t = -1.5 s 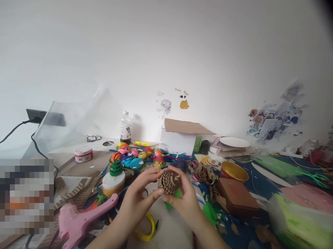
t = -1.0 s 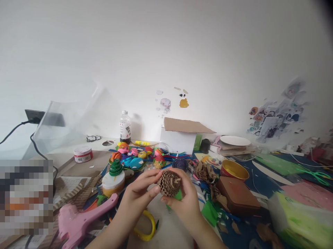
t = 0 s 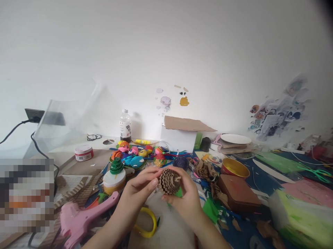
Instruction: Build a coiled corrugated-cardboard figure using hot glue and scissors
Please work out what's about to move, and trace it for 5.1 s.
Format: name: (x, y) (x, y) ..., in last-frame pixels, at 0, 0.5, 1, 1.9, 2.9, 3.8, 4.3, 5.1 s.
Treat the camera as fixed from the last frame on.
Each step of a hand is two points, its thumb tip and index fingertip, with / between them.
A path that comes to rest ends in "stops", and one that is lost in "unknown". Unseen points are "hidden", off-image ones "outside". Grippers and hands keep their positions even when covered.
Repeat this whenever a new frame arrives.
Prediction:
brown coiled cardboard figure: (169, 181) (169, 176) (170, 175) (169, 173) (168, 173) (169, 178) (170, 177) (168, 174)
left hand: (159, 179)/(162, 175) (162, 178)/(162, 169) (164, 175)/(170, 173) (164, 175)/(165, 177) (164, 177)/(166, 174) (153, 168)/(148, 163) (150, 168)/(149, 166) (156, 192)/(163, 205)
right hand: (161, 196)/(168, 169) (164, 188)/(169, 165) (168, 186)/(170, 164) (172, 178)/(170, 165) (172, 178)/(170, 164) (169, 180)/(169, 169) (173, 177)/(173, 168) (168, 190)/(167, 195)

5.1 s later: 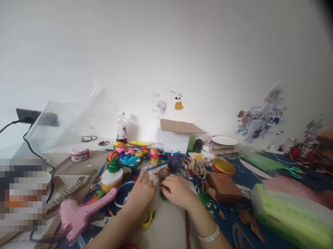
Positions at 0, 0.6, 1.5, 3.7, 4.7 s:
left hand: (152, 188)/(158, 200) (150, 190)/(153, 203) (150, 192)/(151, 194) (150, 191)/(150, 195) (166, 204)/(168, 196)
right hand: (163, 186)/(162, 191) (165, 186)/(162, 188) (162, 185)/(165, 184) unknown

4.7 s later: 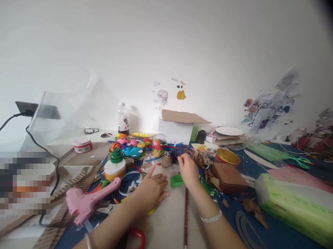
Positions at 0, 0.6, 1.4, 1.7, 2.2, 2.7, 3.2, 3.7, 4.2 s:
purple and green coiled paper hat: (178, 154) (178, 154) (178, 151) (158, 165) (160, 173) (159, 173) (163, 166) (164, 161) (174, 154)
left hand: (169, 193)/(171, 185) (168, 193)/(170, 183) (166, 178)/(168, 166) (157, 166)/(157, 157) (149, 175)/(158, 161) (150, 176)/(157, 163) (156, 172)/(156, 157) (153, 159)/(157, 157) (149, 157)/(155, 159)
right hand: (180, 158)/(180, 161) (187, 155)/(185, 156) (185, 153)/(180, 149) (170, 164)/(166, 163) (170, 172)/(165, 161) (169, 174)/(163, 160) (174, 171)/(167, 156) (172, 165)/(174, 150) (178, 156)/(178, 158)

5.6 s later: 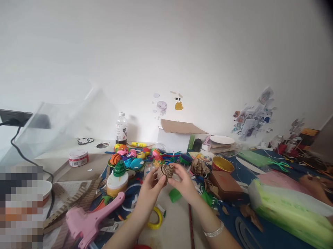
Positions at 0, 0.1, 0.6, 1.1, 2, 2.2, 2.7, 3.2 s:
brown coiled cardboard figure: (167, 170) (166, 172) (170, 176) (171, 175) (171, 173) (171, 173) (169, 173) (168, 178)
left hand: (166, 174)/(162, 168) (167, 175)/(162, 168) (171, 179)/(166, 170) (172, 179)/(167, 172) (166, 174)/(164, 168) (166, 175)/(164, 167) (165, 175)/(161, 169) (163, 184)/(167, 181)
right hand: (169, 179)/(170, 166) (173, 174)/(171, 166) (176, 170)/(175, 172) (178, 169)/(176, 172) (170, 180)/(168, 168) (171, 181)/(168, 167) (168, 179)/(168, 166) (169, 178)/(170, 168)

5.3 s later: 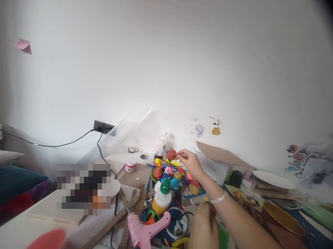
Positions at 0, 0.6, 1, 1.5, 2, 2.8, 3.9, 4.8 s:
orange coiled figure with blue spots: (172, 155) (201, 187) (206, 193) (200, 188) (196, 190) (195, 188) (190, 177) (173, 171)
right hand: (179, 155)/(176, 156) (213, 192)/(209, 187) (219, 191)/(217, 196) (217, 198)/(216, 191) (213, 204)/(212, 191) (209, 214)/(209, 198) (192, 184)/(190, 171) (157, 157)/(157, 154)

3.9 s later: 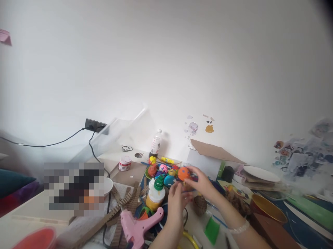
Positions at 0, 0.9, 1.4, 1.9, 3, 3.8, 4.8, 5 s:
orange coiled figure with blue spots: (184, 174) (167, 168) stops
red and yellow coiled figure: (152, 160) (152, 160) (152, 157) (167, 143) (185, 174) (195, 192) (199, 199) (200, 199)
left hand: (181, 182)/(180, 182) (188, 187)/(190, 185) (190, 190)/(191, 187) (207, 198)/(211, 197) (180, 179)/(185, 184) (191, 186)/(190, 191) (193, 193)/(195, 200) (193, 194)/(195, 203)
right hand: (185, 179)/(183, 167) (151, 155)/(151, 152) (150, 152)/(149, 150) (170, 145)/(168, 141) (191, 174)/(185, 166) (205, 194)/(199, 183) (208, 189)/(204, 190) (208, 189)/(206, 192)

